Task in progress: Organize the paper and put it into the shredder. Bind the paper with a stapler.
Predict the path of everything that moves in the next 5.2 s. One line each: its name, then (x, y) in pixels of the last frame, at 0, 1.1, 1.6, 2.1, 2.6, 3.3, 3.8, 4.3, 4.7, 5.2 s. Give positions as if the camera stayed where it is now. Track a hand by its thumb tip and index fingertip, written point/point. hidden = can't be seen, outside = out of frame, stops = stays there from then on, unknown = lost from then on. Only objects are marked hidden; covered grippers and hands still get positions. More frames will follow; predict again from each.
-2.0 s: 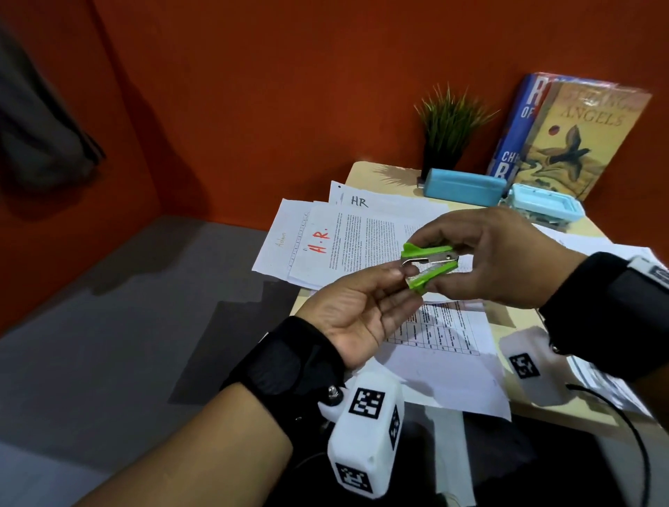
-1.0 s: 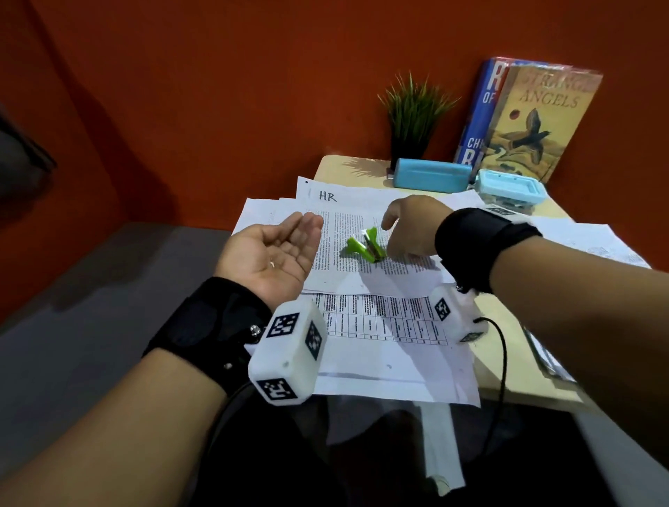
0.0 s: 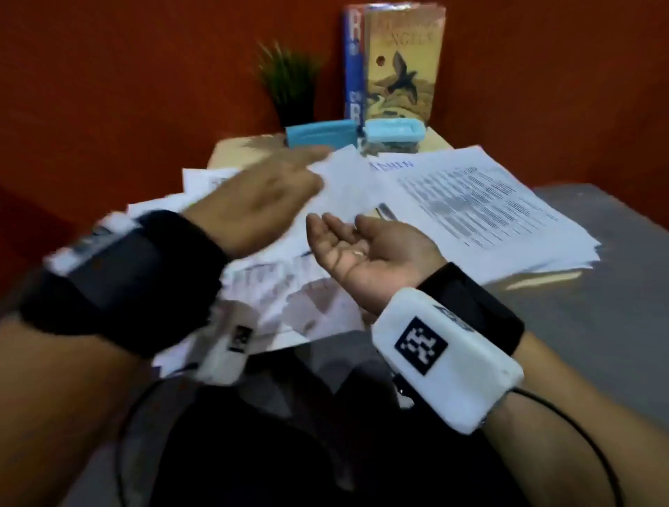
green staple remover: (251, 219) (251, 219) (251, 219) (256, 181) (359, 255) stops
text sheets marked with red H.R.: (282, 235) hidden (258, 217) (253, 219) (259, 216) (203, 58) (218, 95) (225, 120) (224, 116) (182, 96)

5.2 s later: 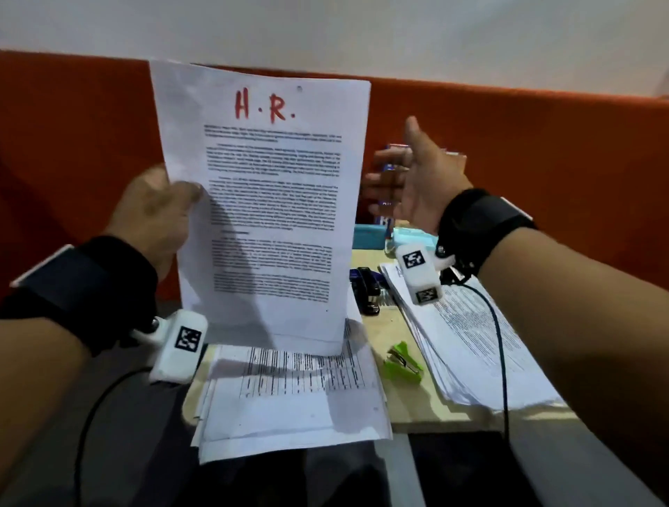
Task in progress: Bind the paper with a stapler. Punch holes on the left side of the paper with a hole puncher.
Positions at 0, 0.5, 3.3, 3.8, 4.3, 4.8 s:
green staple remover: (401, 364) (401, 364) (401, 364) (401, 364) (387, 352) (333, 315)
text sheets marked with red H.R.: (270, 209) (272, 246) (475, 220) (400, 304) stops
table sheets marked with red H.R: (298, 376) (298, 376) (298, 376) (300, 340) (281, 341) (281, 325)
left hand: (200, 188)/(213, 175) (205, 198)/(215, 205) (314, 216)/(318, 219) (246, 354)/(204, 356) (242, 335)/(212, 343) (245, 315)/(226, 323)
right hand: (398, 132)/(373, 169) (353, 268)/(363, 271) (505, 243)/(498, 239) (503, 292)/(520, 274) (393, 372)/(400, 350) (332, 333)/(327, 325)

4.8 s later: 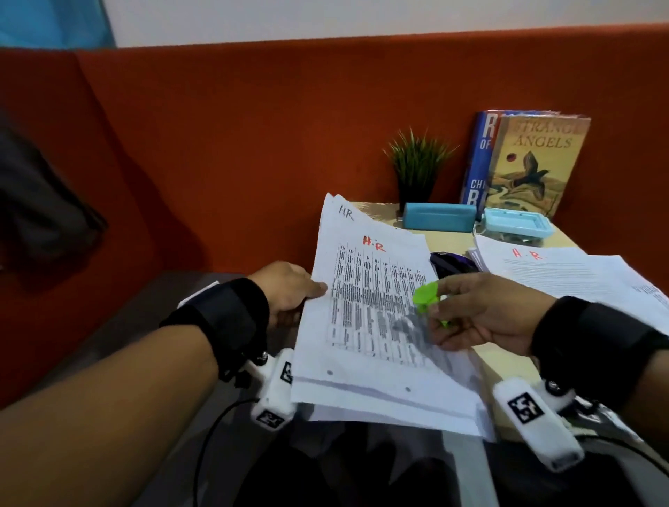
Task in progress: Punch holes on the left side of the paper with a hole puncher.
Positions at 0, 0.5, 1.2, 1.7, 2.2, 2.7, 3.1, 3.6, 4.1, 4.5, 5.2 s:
green staple remover: (429, 299) (424, 331) (443, 274) (388, 310) (382, 306) (381, 301) (386, 290) (421, 289) (411, 291) (408, 290) (419, 271)
table sheets marked with red H.R: (376, 305) (389, 332) (375, 298) (389, 258) (395, 258) (392, 256) (384, 272) (389, 271) (382, 250) (383, 269) (391, 281)
left hand: (330, 292)/(312, 299) (338, 293)/(331, 303) (332, 286)/(334, 291) (361, 289)/(394, 289) (364, 288)/(401, 294) (371, 290)/(400, 292) (374, 303)/(394, 294) (362, 287)/(395, 282) (380, 280)/(402, 279) (382, 277)/(397, 279) (378, 293)/(406, 291)
right hand: (425, 319)/(419, 310) (432, 359)/(417, 328) (442, 296)/(435, 275) (376, 325)/(387, 302) (375, 322)/(384, 306) (369, 316)/(382, 306) (372, 308)/(380, 299) (407, 313)/(403, 278) (398, 311)/(406, 294) (396, 309)/(411, 297) (414, 272)/(416, 275)

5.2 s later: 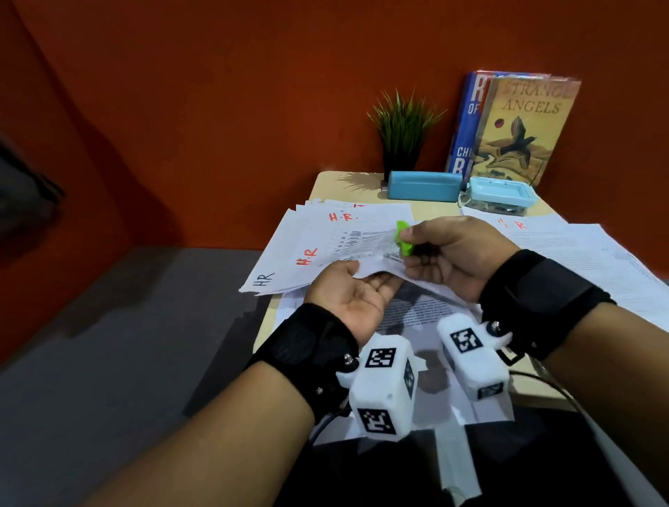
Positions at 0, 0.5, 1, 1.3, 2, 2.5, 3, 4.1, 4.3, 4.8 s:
green staple remover: (405, 238) (370, 284) (370, 285) (369, 269) (380, 274) (380, 256) (369, 237) (383, 258) (372, 259) (369, 257)
table sheets marked with red H.R: (376, 249) (363, 246) (352, 248) (352, 248) (352, 248) (352, 248) (352, 248) (360, 246) (351, 247) (343, 244)
left hand: (362, 262)/(391, 259) (372, 274)/(389, 269) (368, 278)/(383, 271) (370, 276)/(393, 268) (375, 271)/(391, 272) (379, 269)/(400, 264) (362, 260)/(386, 257) (344, 271)/(355, 265) (356, 277)/(361, 272) (347, 269)/(353, 262)
right hand: (400, 238)/(402, 242) (363, 304)/(348, 269) (367, 308)/(349, 279) (357, 272)/(357, 261) (362, 244)/(376, 273) (370, 223)/(374, 258) (364, 218)/(369, 243) (374, 267)/(376, 238) (359, 271)/(361, 245) (360, 274)/(350, 243)

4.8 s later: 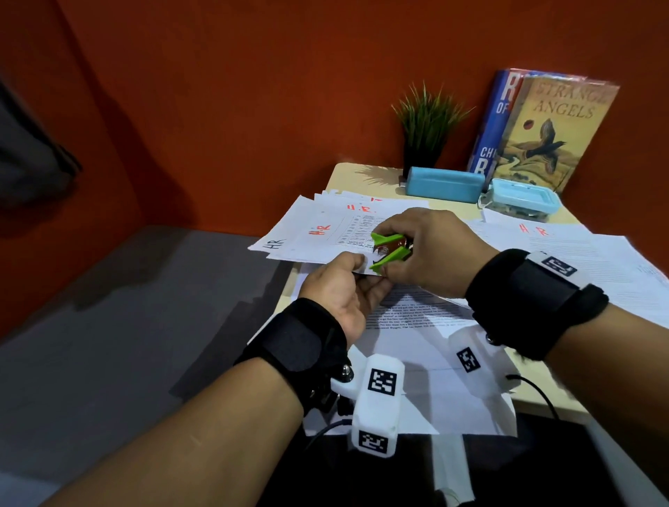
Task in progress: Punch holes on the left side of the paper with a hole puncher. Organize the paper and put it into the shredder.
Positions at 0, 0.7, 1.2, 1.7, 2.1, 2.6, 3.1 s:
green staple remover: (390, 251) (373, 258) (377, 247) (374, 248) (424, 211) (423, 334) (426, 337)
table sheets marked with red H.R: (366, 235) (360, 233) (365, 234) (357, 242) (386, 240) (417, 235) (451, 198)
left hand: (365, 262)/(371, 255) (357, 258)/(373, 257) (355, 262)/(373, 253) (348, 256)/(370, 247) (351, 254)/(373, 252) (359, 244)/(358, 247) (379, 149)/(390, 144)
right hand: (380, 268)/(371, 235) (366, 269)/(359, 238) (370, 255)/(377, 247) (361, 271)/(358, 234) (403, 232)/(412, 203) (424, 353)/(439, 325) (476, 149)/(475, 191)

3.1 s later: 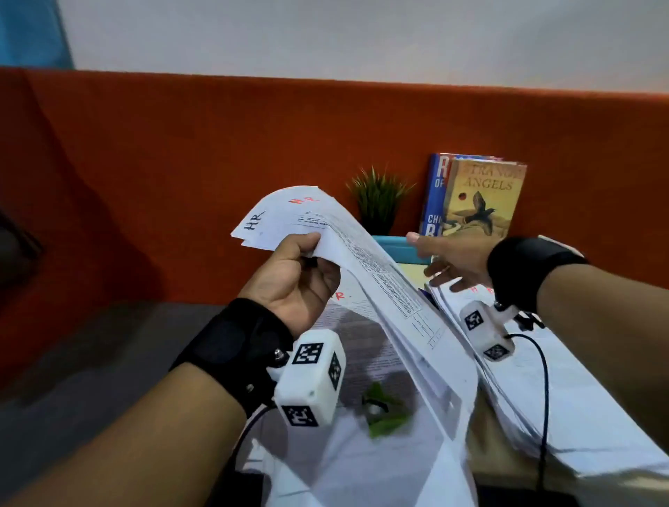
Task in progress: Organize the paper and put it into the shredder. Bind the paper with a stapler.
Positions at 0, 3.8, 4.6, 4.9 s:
table sheets marked with red H.R: (382, 282) (404, 219) (373, 217) (374, 240)
left hand: (322, 237)/(333, 232) (346, 226)/(352, 211) (310, 194)/(311, 182) (307, 231)/(314, 219)
right hand: (406, 232)/(417, 262) (618, 224)/(618, 188) (397, 184)/(418, 194) (405, 220)/(416, 208)

